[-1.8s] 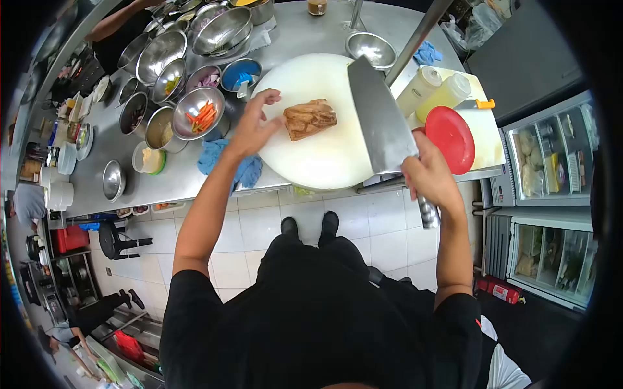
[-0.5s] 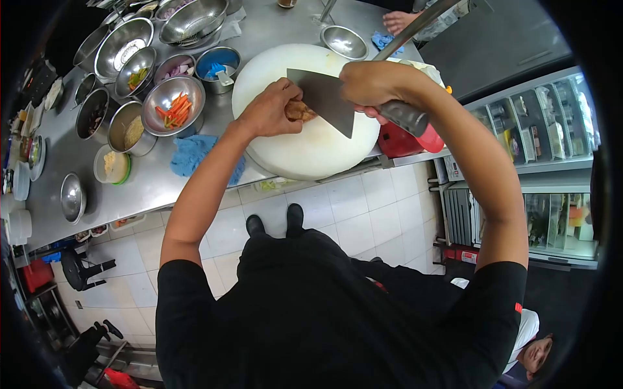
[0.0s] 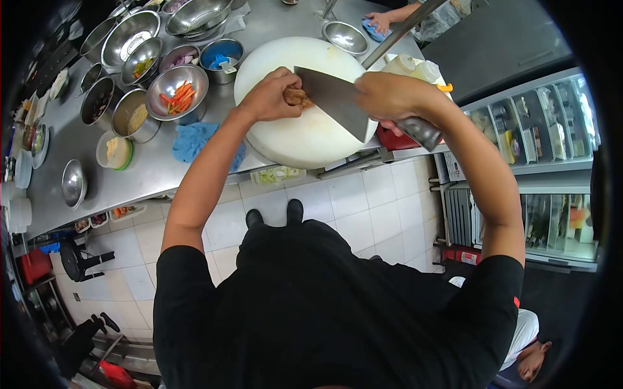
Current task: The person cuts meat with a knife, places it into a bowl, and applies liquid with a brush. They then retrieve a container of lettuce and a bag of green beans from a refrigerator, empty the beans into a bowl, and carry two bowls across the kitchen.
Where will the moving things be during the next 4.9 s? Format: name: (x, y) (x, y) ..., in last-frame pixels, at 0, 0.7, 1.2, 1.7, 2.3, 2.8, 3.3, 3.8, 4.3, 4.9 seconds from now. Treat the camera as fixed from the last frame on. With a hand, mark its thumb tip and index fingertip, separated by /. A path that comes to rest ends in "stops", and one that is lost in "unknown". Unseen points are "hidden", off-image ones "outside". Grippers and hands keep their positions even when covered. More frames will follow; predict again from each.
steel cleaver: (346, 102) (317, 97) (351, 83) (347, 100) (351, 90) (330, 94) (314, 83) (336, 74) (327, 107) (321, 91)
block of pork belly: (297, 97) (296, 98) (306, 93) (310, 93) (308, 92) (308, 93) (308, 93) (308, 95) (288, 101) (288, 99)
left hand: (297, 109)/(298, 88) (298, 110)/(299, 89) (303, 108)/(300, 79) (313, 105)/(311, 83) (311, 104)/(308, 83) (312, 106)/(309, 85) (313, 105)/(310, 84) (305, 113)/(299, 79) (289, 114)/(287, 90) (288, 112)/(285, 90)
right hand: (363, 109)/(373, 112) (337, 115)/(341, 116) (381, 99)/(382, 104) (380, 110)/(384, 116) (374, 88)/(384, 96) (353, 105)/(359, 108) (334, 96)/(338, 100) (365, 90)/(363, 88) (357, 120)/(360, 129) (336, 93)/(349, 103)

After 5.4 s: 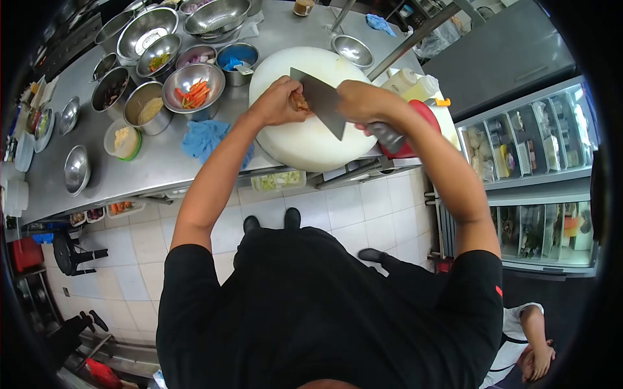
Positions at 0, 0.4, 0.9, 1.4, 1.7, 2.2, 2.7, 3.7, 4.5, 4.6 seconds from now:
steel cleaver: (326, 104) (306, 90) (320, 90) (341, 81) (345, 83) (350, 82) stops
block of pork belly: (299, 102) (297, 104) (302, 101) (327, 102) (317, 102) (250, 99) (73, 155) (77, 171) (53, 165) (57, 149)
shallow steel bowl: (77, 170) (77, 170) (77, 170) (77, 170) (77, 170) (77, 170) (77, 167) (87, 175) (57, 173) (62, 159)
blue basting brush with white handle: (241, 67) (241, 67) (241, 67) (241, 67) (241, 67) (241, 67) (241, 67) (241, 67) (247, 58) (248, 56)
left hand: (308, 116)/(297, 96) (301, 117)/(298, 95) (304, 117)/(298, 88) (318, 125)/(337, 91) (315, 118)/(328, 91) (266, 89)/(246, 61) (41, 167)/(48, 170) (69, 190)/(71, 196) (51, 188)/(55, 187) (54, 172)/(57, 171)
right hand: (348, 112)/(354, 121) (320, 110)/(325, 111) (344, 107)/(345, 105) (359, 107)/(356, 90) (359, 101)/(369, 85) (264, 73)/(253, 59) (66, 138)/(66, 143) (237, 52)/(231, 51) (245, 53)/(243, 52) (248, 47)/(247, 47)

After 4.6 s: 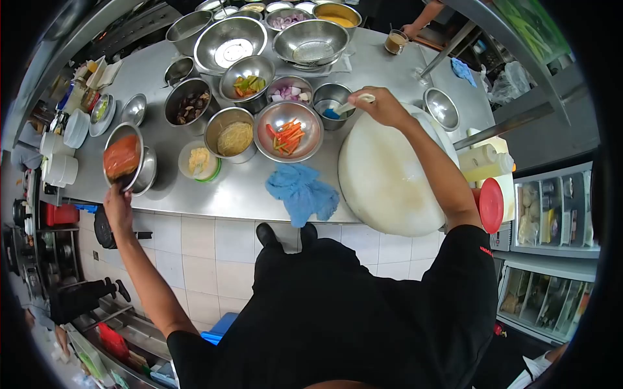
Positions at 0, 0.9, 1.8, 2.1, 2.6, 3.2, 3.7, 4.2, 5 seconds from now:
block of pork belly: (122, 158) (281, 83) (271, 96) (284, 92) (299, 96) (284, 91) (271, 88) (107, 146) (103, 171)
shallow steel bowl: (124, 158) (281, 84) (270, 96) (283, 93) (298, 96) (284, 92) (273, 89) (109, 145) (105, 172)
shallow steel bowl: (133, 110) (133, 110) (133, 110) (133, 110) (133, 110) (133, 110) (133, 110) (134, 116) (134, 125)
blue basting brush with white handle: (349, 106) (383, 70) (348, 104) (360, 71) (325, 64) (352, 81) (381, 84) (354, 110) (292, 102)
left hand: (117, 182)/(121, 180) (266, 99)/(269, 97) (253, 116)/(255, 115) (265, 108)/(267, 109) (279, 106)/(279, 109) (266, 104)/(266, 109) (249, 106)/(247, 112) (102, 174)/(104, 173) (101, 184)/(105, 189)
right hand: (353, 103)/(351, 99) (421, 73)/(408, 73) (364, 97)/(359, 102) (395, 71)/(384, 71) (365, 54)/(354, 59) (381, 69)/(372, 73) (411, 75)/(405, 82) (378, 97)/(395, 111) (149, 118)/(156, 111)

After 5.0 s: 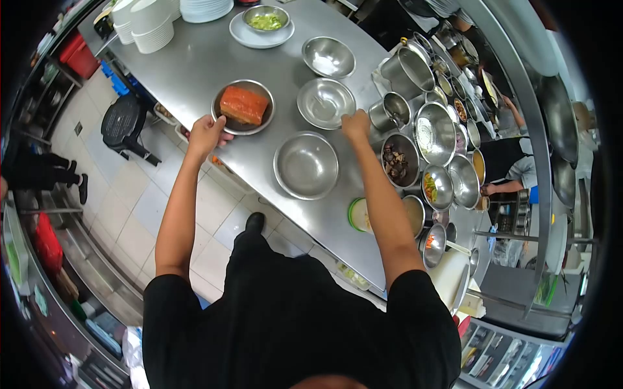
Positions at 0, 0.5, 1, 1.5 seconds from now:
shallow steel bowl: (306, 165) (306, 165) (298, 175) (339, 283)
shallow steel bowl: (326, 103) (305, 162) (299, 167) (355, 303)
shallow steel bowl: (328, 57) (328, 57) (328, 62) (448, 332)
left hand: (224, 116)/(223, 126) (274, 157)/(269, 163) (272, 179)/(273, 172) (334, 285)/(340, 279)
right hand: (346, 116)/(354, 117) (340, 155)/(346, 163) (340, 76)/(340, 80) (438, 351)/(435, 347)

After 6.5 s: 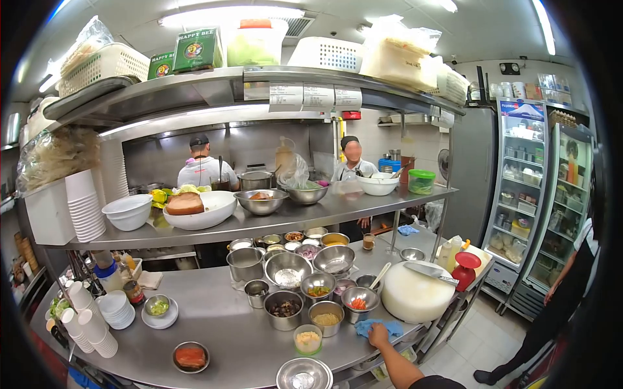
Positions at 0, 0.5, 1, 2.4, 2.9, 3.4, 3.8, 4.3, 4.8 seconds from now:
shallow steel bowl: (304, 374) (304, 374) (304, 374) (522, 269) (480, 258) (475, 258) stops
blue cloth: (380, 330) (372, 331) (364, 332) (364, 332) hidden hidden hidden hidden hidden

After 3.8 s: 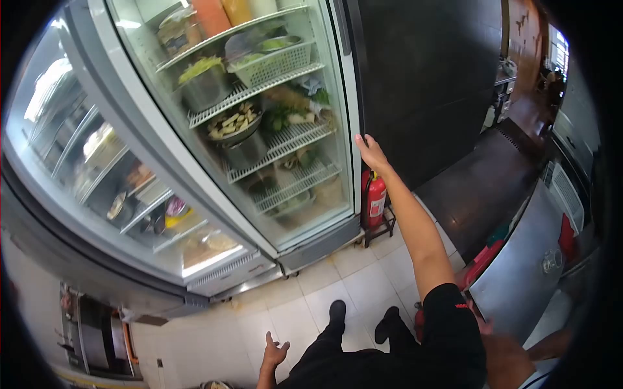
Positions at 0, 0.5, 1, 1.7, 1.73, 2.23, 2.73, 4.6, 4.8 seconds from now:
glass refrigerator door: (258, 112) (258, 114) (273, 142) (277, 151) (277, 157) (119, 235) (117, 254) (159, 284) (164, 285)
steel pot of lettuce: (203, 84) (203, 84) (203, 84) (203, 84) (203, 84) (203, 84) (203, 84) (218, 121) (246, 129)
left hand: (288, 344)/(265, 334) (298, 281)/(289, 275) (318, 295)/(299, 291) (325, 310)/(324, 297) (326, 313)/(324, 299) (310, 361)/(286, 345) (267, 352)/(254, 357) (267, 348)/(271, 355) (268, 349)/(272, 356)
right hand: (357, 136)/(366, 136) (361, 104)/(358, 111) (370, 118)/(362, 120) (389, 239)/(384, 238) (389, 250)/(384, 250) (247, 183)/(246, 182) (221, 65)/(223, 55) (206, 86)/(222, 75) (260, 99)/(268, 94)

